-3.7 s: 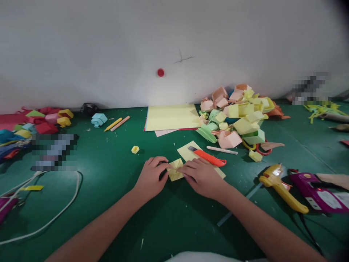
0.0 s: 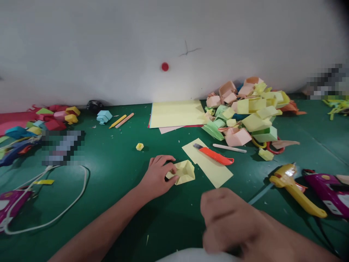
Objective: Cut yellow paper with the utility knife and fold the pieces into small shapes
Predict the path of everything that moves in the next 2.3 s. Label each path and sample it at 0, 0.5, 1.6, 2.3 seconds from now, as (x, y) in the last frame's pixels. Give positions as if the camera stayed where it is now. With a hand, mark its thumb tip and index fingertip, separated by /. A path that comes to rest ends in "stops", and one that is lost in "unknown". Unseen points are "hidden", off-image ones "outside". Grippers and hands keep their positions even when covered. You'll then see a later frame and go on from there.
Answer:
left hand: (175, 175)/(174, 175) (177, 176)/(178, 178) (175, 171)/(176, 173) (167, 182)/(179, 178)

